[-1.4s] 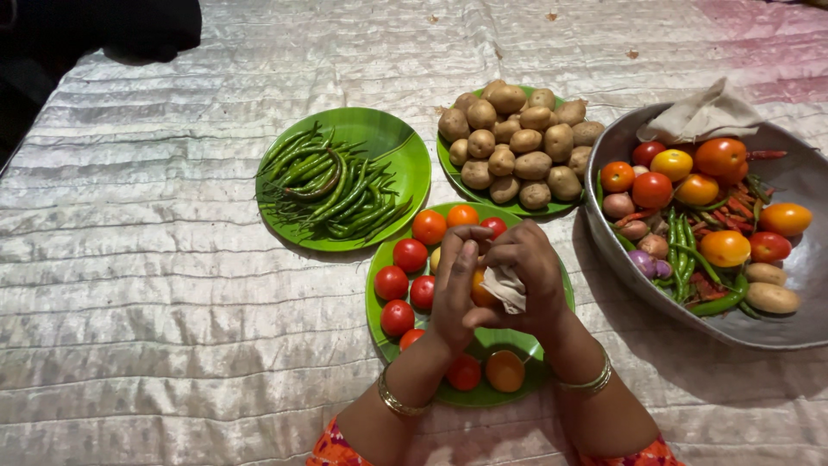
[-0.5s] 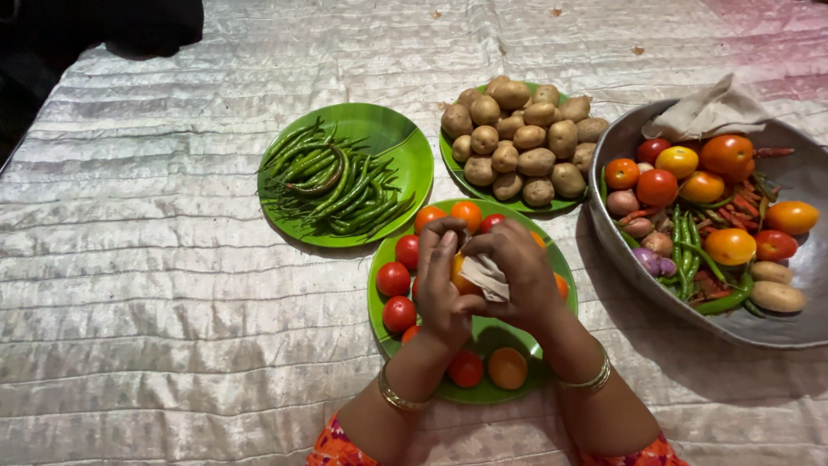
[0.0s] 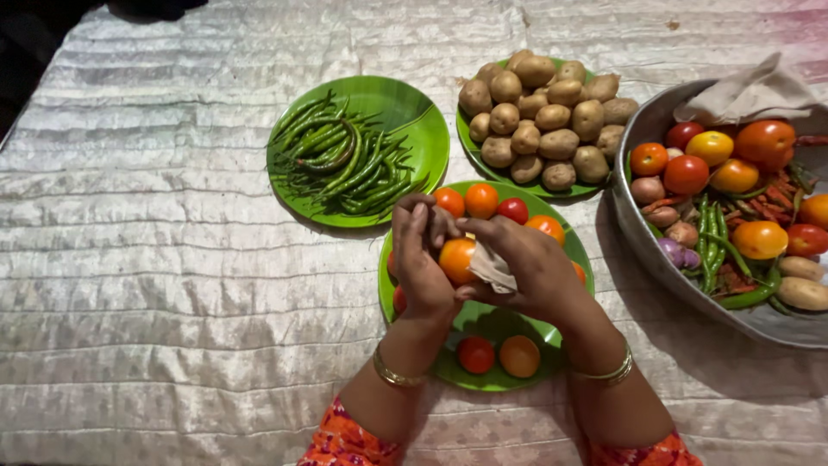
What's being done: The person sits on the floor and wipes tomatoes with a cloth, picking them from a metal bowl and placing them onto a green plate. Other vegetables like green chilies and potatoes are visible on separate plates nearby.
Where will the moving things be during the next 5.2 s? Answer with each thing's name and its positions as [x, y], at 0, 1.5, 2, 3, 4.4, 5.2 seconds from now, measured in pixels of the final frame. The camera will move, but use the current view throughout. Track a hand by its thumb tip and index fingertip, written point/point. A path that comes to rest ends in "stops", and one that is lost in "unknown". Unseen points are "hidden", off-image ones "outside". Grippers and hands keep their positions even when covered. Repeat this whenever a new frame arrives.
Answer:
small white wiping cloth: [490, 267] [482, 304] [488, 300] [464, 375] [781, 229] [760, 235]
orange tomato: [459, 260] [460, 319] [466, 318] [471, 311] [501, 343] hidden
small red-orange tomato: [476, 355] [476, 355] [476, 355] hidden [523, 320] [528, 346]
left hand: [418, 208]/[431, 204] [463, 304]/[459, 246] [474, 339]/[478, 294] [479, 333]/[480, 295] [525, 358]/[509, 302] [534, 377]/[535, 316]
right hand: [458, 297]/[462, 222] [499, 309]/[487, 294] [507, 304]/[502, 299] [494, 363]/[501, 366] [762, 237]/[816, 213] [749, 236]/[792, 240]

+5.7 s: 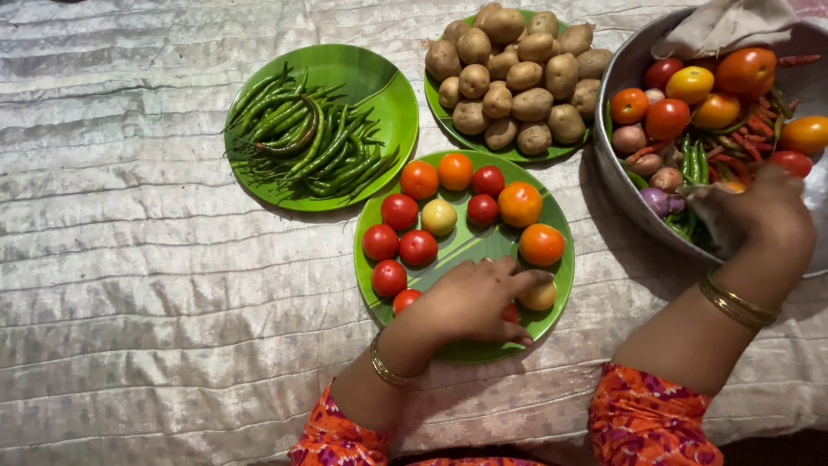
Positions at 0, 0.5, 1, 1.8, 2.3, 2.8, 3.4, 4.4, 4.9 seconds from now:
small white wiping cloth: [709, 210] [698, 209] [573, 138] [513, 198] [531, 184] [530, 170] [475, 196] [511, 193] [546, 182]
small red-orange tomato: [507, 313] [507, 321] [487, 326] stops
pale yellow-green tomato: [537, 291] [533, 305] [527, 302] [521, 305] stops
yellow-orange tomato: [731, 188] [718, 188] [623, 142] [501, 215] [519, 232] [478, 192] hidden [492, 210] [517, 211]
left hand: [526, 345]/[544, 279] [525, 345]/[535, 294] [523, 298]/[512, 262] [523, 237]/[486, 168] [520, 227]/[513, 190] [463, 189]/[478, 168] [473, 195]/[496, 198] [514, 216]/[491, 170] [533, 238]/[514, 175]
right hand: [696, 198]/[760, 182] [688, 200]/[737, 180] [585, 138]/[606, 113] [556, 159]/[509, 168] [576, 144]/[569, 180] [547, 180]/[549, 201] [467, 215]/[494, 204] [539, 174]/[535, 165] [568, 145]/[553, 149]

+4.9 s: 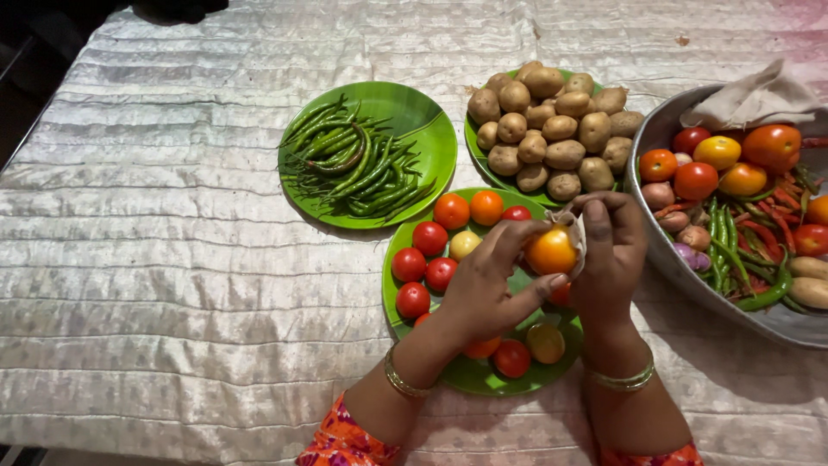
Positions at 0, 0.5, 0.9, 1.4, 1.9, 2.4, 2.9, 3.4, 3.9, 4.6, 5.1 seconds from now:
small white wiping cloth: [574, 236] [587, 230] [561, 246] [555, 249] [590, 244] [626, 256] [584, 305] [614, 302] [627, 299] [596, 290] [615, 264]
yellow-orange tomato: [551, 250] [566, 255] [538, 238] [525, 240] [536, 255] [542, 267] [542, 290] [556, 281] [559, 295] [550, 271] [561, 257]
left hand: [560, 283]/[545, 226] [548, 285]/[556, 239] [520, 265]/[529, 218] [528, 274]/[516, 223] [538, 287]/[524, 223] [563, 302]/[538, 240] [539, 267]/[541, 248] [569, 312]/[540, 258] [559, 313]/[546, 276] [536, 268]/[551, 239] [554, 280]/[559, 226]
right hand: [596, 204]/[582, 207] [575, 224]/[561, 216] [594, 230]/[544, 205] [504, 252]/[528, 218] [568, 234]/[540, 226] [600, 229]/[574, 246] [545, 314]/[535, 256] [584, 295]/[557, 255] [621, 312]/[565, 270] [572, 294]/[569, 236] [596, 245]/[574, 221]

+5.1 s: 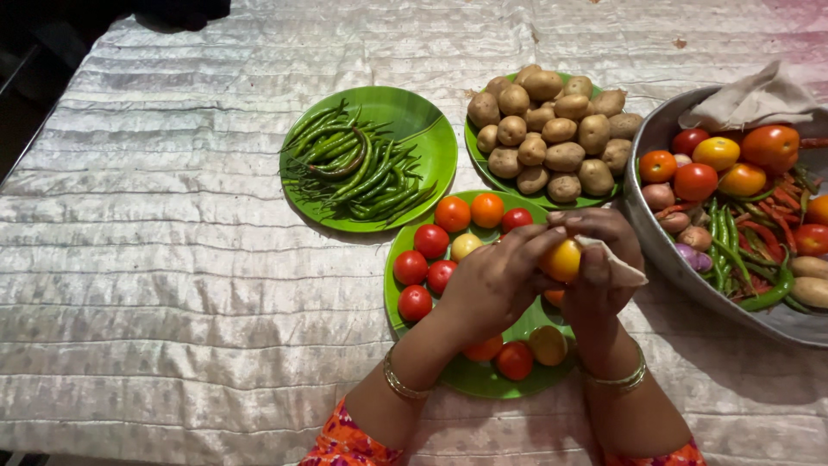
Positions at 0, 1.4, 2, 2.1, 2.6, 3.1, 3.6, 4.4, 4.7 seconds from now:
small white wiping cloth: [613, 265] [624, 296] [624, 285] [624, 285] [618, 256] [611, 252] [596, 230] [527, 234] [528, 247]
yellow-orange tomato: [560, 259] [569, 271] [572, 269] [572, 269] [572, 265] [565, 270] [574, 293] [543, 286] [530, 286]
left hand: [553, 282]/[558, 228] [565, 293]/[557, 248] [563, 291]/[554, 246] [568, 296]/[555, 248] [570, 312]/[548, 246] [562, 308]/[549, 242] [548, 313]/[572, 261] [546, 310]/[538, 274] [525, 288]/[530, 253]
right hand: [594, 247]/[572, 223] [603, 275]/[585, 258] [604, 271]/[578, 249] [606, 273]/[579, 248] [613, 257]/[574, 235] [615, 253]/[570, 239] [637, 200]/[569, 221] [601, 291]/[551, 208] [556, 315]/[538, 251]

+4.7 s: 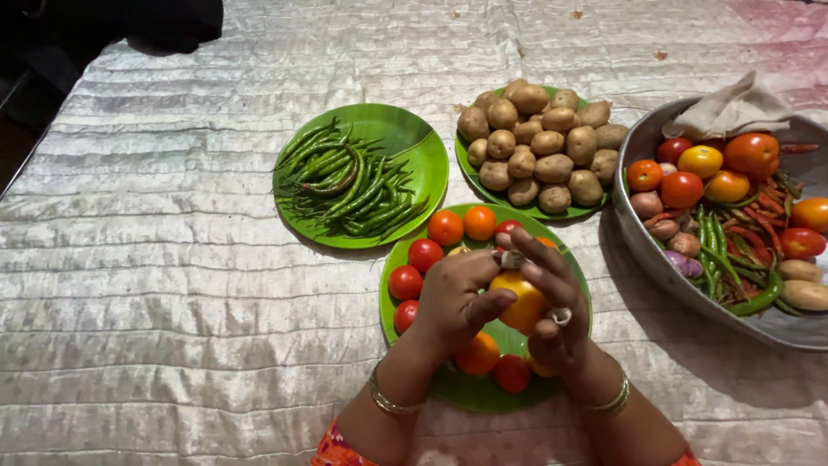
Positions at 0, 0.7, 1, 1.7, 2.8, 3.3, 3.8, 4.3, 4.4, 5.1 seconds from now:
small white wiping cloth: [515, 261] [642, 291] [639, 277] [552, 284] [572, 301] [581, 281] [554, 278] [543, 260] [541, 257] [520, 270]
yellow-orange tomato: [519, 299] [583, 299] [580, 294] [529, 268] [533, 277] [553, 300] [535, 295] [524, 283] [524, 282] [504, 284]
left hand: [513, 302]/[519, 266] [578, 329]/[572, 269] [565, 323]/[567, 276] [527, 294]/[506, 270] [530, 311]/[514, 270] [563, 334]/[519, 309] [552, 324]/[512, 320] [529, 299]/[503, 265] [533, 301]/[502, 261] [481, 299]/[472, 271]
right hand: [544, 328]/[525, 265] [574, 309]/[591, 274] [610, 289]/[595, 265] [561, 307]/[537, 236] [548, 304]/[543, 264] [600, 293]/[546, 270] [559, 291]/[533, 266] [546, 262]/[525, 253] [556, 251]/[520, 250] [488, 313]/[493, 242]

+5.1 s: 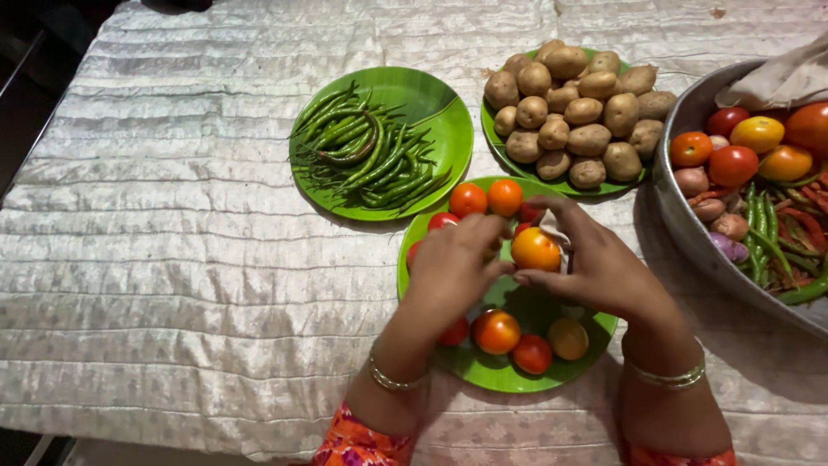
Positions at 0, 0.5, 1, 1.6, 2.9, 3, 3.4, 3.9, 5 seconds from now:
small white wiping cloth: [556, 237] [500, 273] [481, 285] [490, 302] [710, 190] [708, 187] [716, 173] [758, 160] [670, 272]
yellow-orange tomato: [536, 251] [489, 291] [472, 304] [468, 304] [489, 302] stops
round red tomato: [732, 166] [732, 166] [732, 166] [732, 166] [732, 166] [732, 166] [741, 170] [753, 172] [697, 329]
left hand: [511, 266]/[503, 236] [466, 235]/[465, 230] [479, 239]/[467, 235] [488, 242]/[475, 239] [609, 362]/[636, 298] [611, 366]/[635, 307] [600, 368]/[607, 325] [582, 364]/[601, 337] [375, 262]/[364, 247]
right hand: [520, 281]/[527, 205] [481, 322]/[499, 267] [464, 335]/[487, 280] [502, 310]/[480, 281] [680, 199]/[761, 141] [683, 198]/[752, 142] [686, 173]/[775, 139] [727, 168]/[794, 145] [651, 257]/[678, 243]

